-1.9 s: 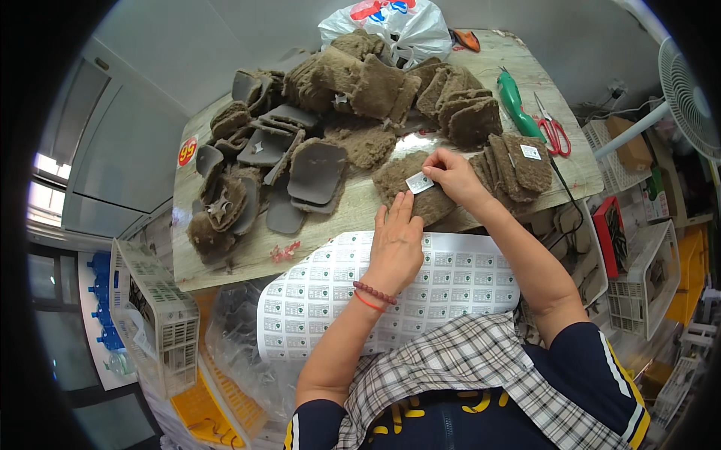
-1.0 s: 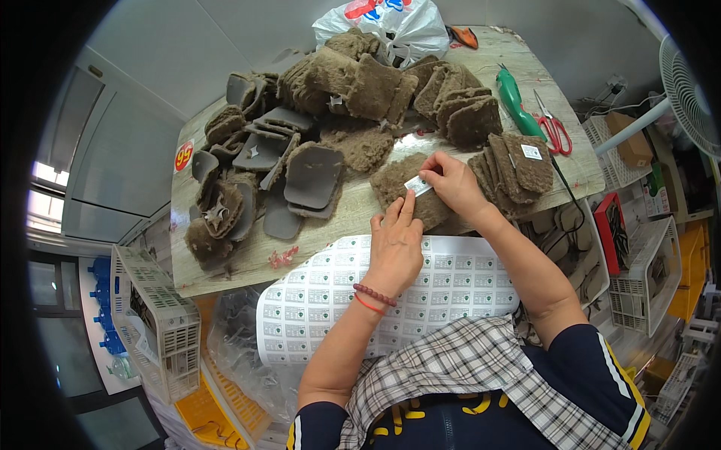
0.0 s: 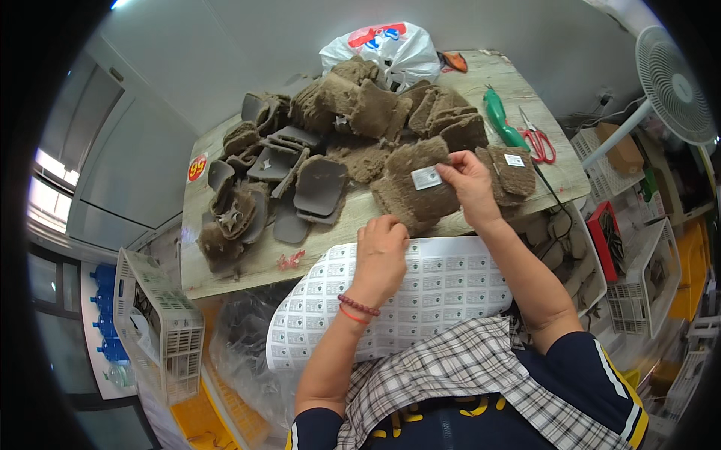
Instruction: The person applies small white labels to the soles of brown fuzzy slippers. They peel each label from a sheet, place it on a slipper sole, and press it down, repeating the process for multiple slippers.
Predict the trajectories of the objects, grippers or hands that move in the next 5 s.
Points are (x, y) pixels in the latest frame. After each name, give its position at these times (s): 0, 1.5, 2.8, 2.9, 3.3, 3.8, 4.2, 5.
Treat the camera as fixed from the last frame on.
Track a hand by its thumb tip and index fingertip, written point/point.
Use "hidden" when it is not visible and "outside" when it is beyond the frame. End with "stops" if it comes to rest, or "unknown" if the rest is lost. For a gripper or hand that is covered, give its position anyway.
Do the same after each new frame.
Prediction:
white label sheet: (389, 295) (388, 301) (389, 292) (389, 290) (388, 293) (388, 293) (388, 293) (404, 294)
brown fuzzy sole pad: (424, 180) (507, 173) (507, 173) (507, 173) (507, 173) (507, 173) (507, 173) hidden
brown fuzzy sole pad: (397, 205) (397, 205) (397, 205) (397, 205) (397, 205) (397, 205) (404, 199) (502, 174)
small white label: (426, 178) (512, 164) (512, 164) (512, 164) (512, 164) (512, 164) (512, 164) hidden
small white label: hidden (408, 247) (409, 198) (410, 197) (409, 198) (409, 197) (404, 197) (504, 161)
left hand: (404, 243)/(404, 241) (378, 247)/(377, 248) (403, 237)/(401, 236) (404, 238)/(401, 237) (405, 240)/(403, 240) (405, 239)/(402, 240) (404, 238)/(401, 237) (392, 240)/(388, 240)
right hand: (435, 166)/(442, 161) (415, 254)/(416, 252) (412, 186)/(417, 186) (412, 186)/(416, 186) (414, 190)/(417, 185) (414, 190)/(423, 171) (408, 191)/(418, 185) (492, 162)/(499, 144)

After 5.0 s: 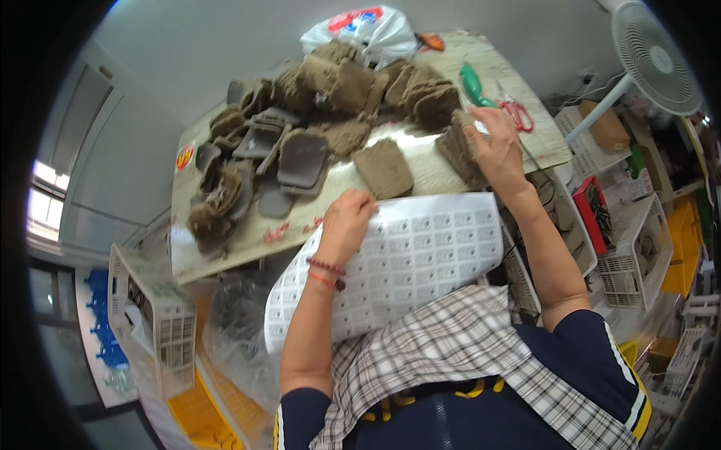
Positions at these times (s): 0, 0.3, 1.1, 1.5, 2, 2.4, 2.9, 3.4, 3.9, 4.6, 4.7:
brown fuzzy sole pad: (384, 169) (384, 169) (384, 169) (384, 169) (384, 169) (384, 169) (384, 169) (388, 171) (462, 115) (478, 138) (478, 138)
small white label: hidden (377, 212) (397, 194) (388, 168) (388, 170) (386, 168) (385, 169) (386, 169) (469, 119) (474, 130) (474, 130)
left hand: (373, 205)/(370, 206) (366, 206)/(365, 205) (360, 203)/(356, 207) (381, 199)/(379, 198) (381, 200)/(379, 200) (382, 202)/(380, 202) (383, 203)/(381, 204) (382, 203)/(379, 205) (371, 209)/(369, 211) (356, 208)/(356, 207) (359, 208)/(358, 207)
right hand: (468, 126)/(474, 110) (389, 212)/(386, 202) (406, 186)/(408, 183) (391, 157)/(394, 158) (391, 160)/(395, 159) (390, 160)/(396, 157) (392, 162)/(399, 133) (393, 156)/(401, 152) (484, 105)/(487, 101) (373, 215)/(369, 203) (375, 215)/(371, 204)

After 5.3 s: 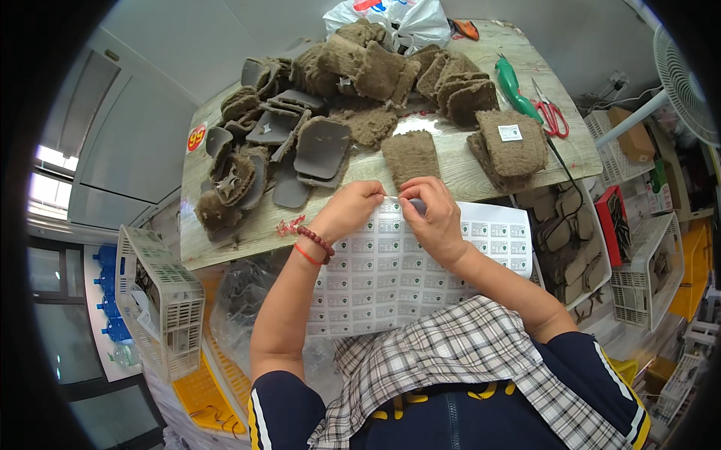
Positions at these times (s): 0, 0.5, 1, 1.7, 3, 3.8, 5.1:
white label sheet: (403, 265) (404, 263) (412, 260) (413, 257) (416, 259) (416, 265) (409, 267)
brown fuzzy sole pad: (411, 159) (411, 159) (411, 159) (411, 159) (413, 163) (494, 139) (492, 139)
small white label: (391, 205) (398, 201) (414, 154) (413, 159) (411, 159) (491, 126) (491, 128)
left hand: (381, 197)/(382, 202) (383, 194)/(383, 201) (406, 192)/(404, 190) (406, 192)/(406, 191) (408, 196)/(406, 197) (388, 199)/(385, 201) (362, 217)/(363, 214)
right hand: (402, 203)/(408, 198) (415, 198)/(416, 195) (424, 143)/(425, 145) (421, 150)/(424, 150) (421, 152)/(433, 143) (514, 111)/(516, 98) (394, 210)/(394, 201)

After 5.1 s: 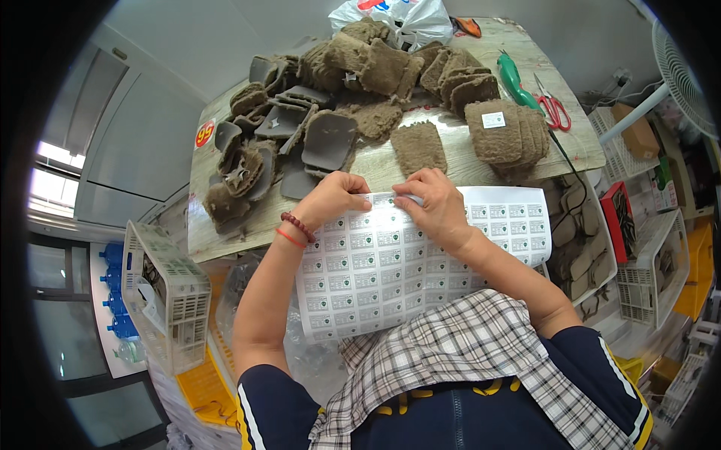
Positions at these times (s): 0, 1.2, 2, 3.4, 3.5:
white label sheet: (415, 256) (415, 255) (441, 246) stops
small white label: (385, 202) (385, 196) (421, 146) stops
left hand: (368, 207)/(369, 205) (372, 194)/(373, 198) (409, 188)/(407, 186) stops
right hand: (399, 200)/(399, 192) (399, 195)/(402, 193) (427, 137)/(430, 137) (423, 144)/(427, 121) (423, 144)/(428, 118)

